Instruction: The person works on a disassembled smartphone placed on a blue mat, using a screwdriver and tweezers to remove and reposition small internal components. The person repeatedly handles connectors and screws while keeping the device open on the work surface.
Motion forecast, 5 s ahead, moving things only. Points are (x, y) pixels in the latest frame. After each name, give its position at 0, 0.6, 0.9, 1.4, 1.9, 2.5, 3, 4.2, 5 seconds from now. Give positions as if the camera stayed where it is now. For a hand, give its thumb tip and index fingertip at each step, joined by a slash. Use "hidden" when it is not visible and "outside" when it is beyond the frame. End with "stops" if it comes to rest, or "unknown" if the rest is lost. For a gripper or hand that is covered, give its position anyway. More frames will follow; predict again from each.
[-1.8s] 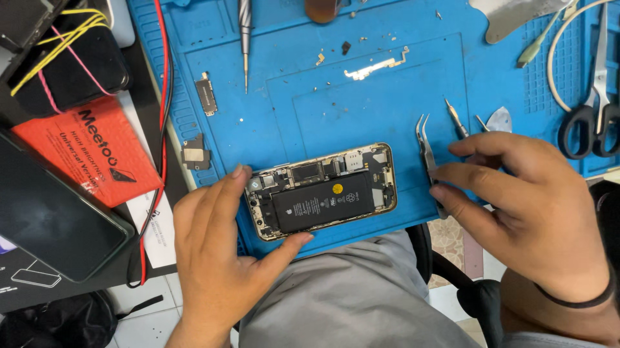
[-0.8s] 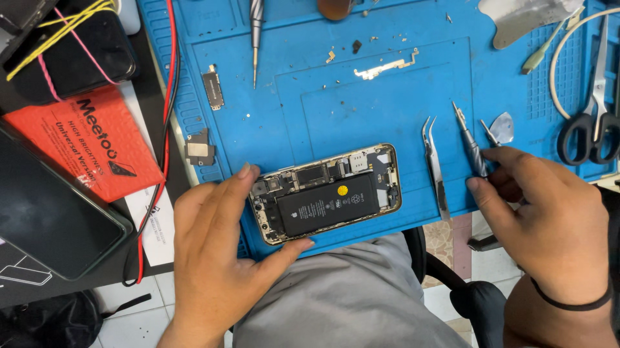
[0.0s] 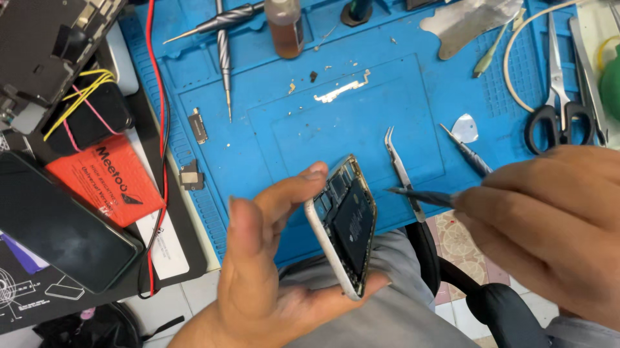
opened smartphone with exposed battery: (344, 227) (358, 232) (344, 230) (300, 221) (300, 217) (300, 215) (306, 224) (348, 229) (347, 228)
grey precision screwdriver: (438, 198) (429, 197) (425, 196) (417, 195) (401, 194) (412, 188) (397, 180) hidden hidden
left hand: (385, 285)/(245, 180) (388, 289)/(319, 185) (368, 287)/(295, 192) (308, 265)/(226, 190) (304, 263)/(225, 185) (297, 257)/(224, 188) (330, 267)/(158, 187) (376, 281)/(315, 174) (381, 281)/(318, 175)
right hand: (475, 226)/(470, 200) (436, 234)/(436, 221) (440, 236)/(439, 216) (443, 215)/(445, 202) (428, 214)/(429, 201) (437, 202)/(438, 186) (428, 192)/(432, 181) (420, 206)/(418, 190) (406, 232)/(416, 196)

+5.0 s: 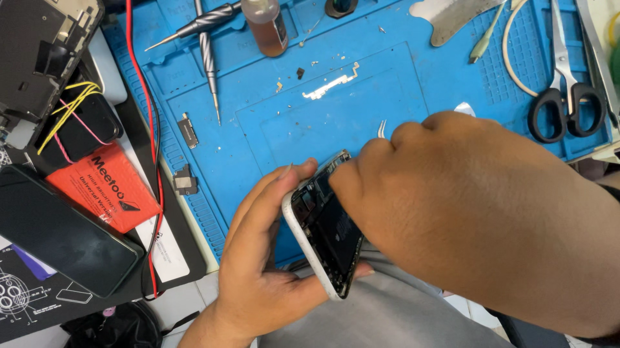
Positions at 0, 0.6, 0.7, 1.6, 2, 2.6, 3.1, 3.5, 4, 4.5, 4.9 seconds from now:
grey precision screwdriver: hidden hidden hidden hidden (405, 168) (381, 172) (374, 174) (370, 176) (358, 177) (378, 178) (377, 184)
right hand: (391, 227)/(398, 190) (426, 226)/(383, 177) (396, 226)/(370, 177) (429, 223)/(385, 187) (409, 184)/(410, 158) (404, 189)/(404, 169) (414, 199)/(420, 185) (407, 200)/(409, 186) (395, 204)/(403, 190) (403, 197)/(417, 182) (426, 218)/(433, 208)

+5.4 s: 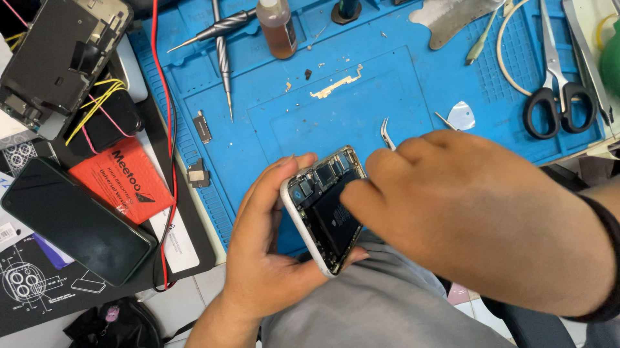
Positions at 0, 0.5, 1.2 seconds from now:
right hand: (402, 229)/(385, 196) (368, 239)/(348, 198) (378, 241)/(359, 199)

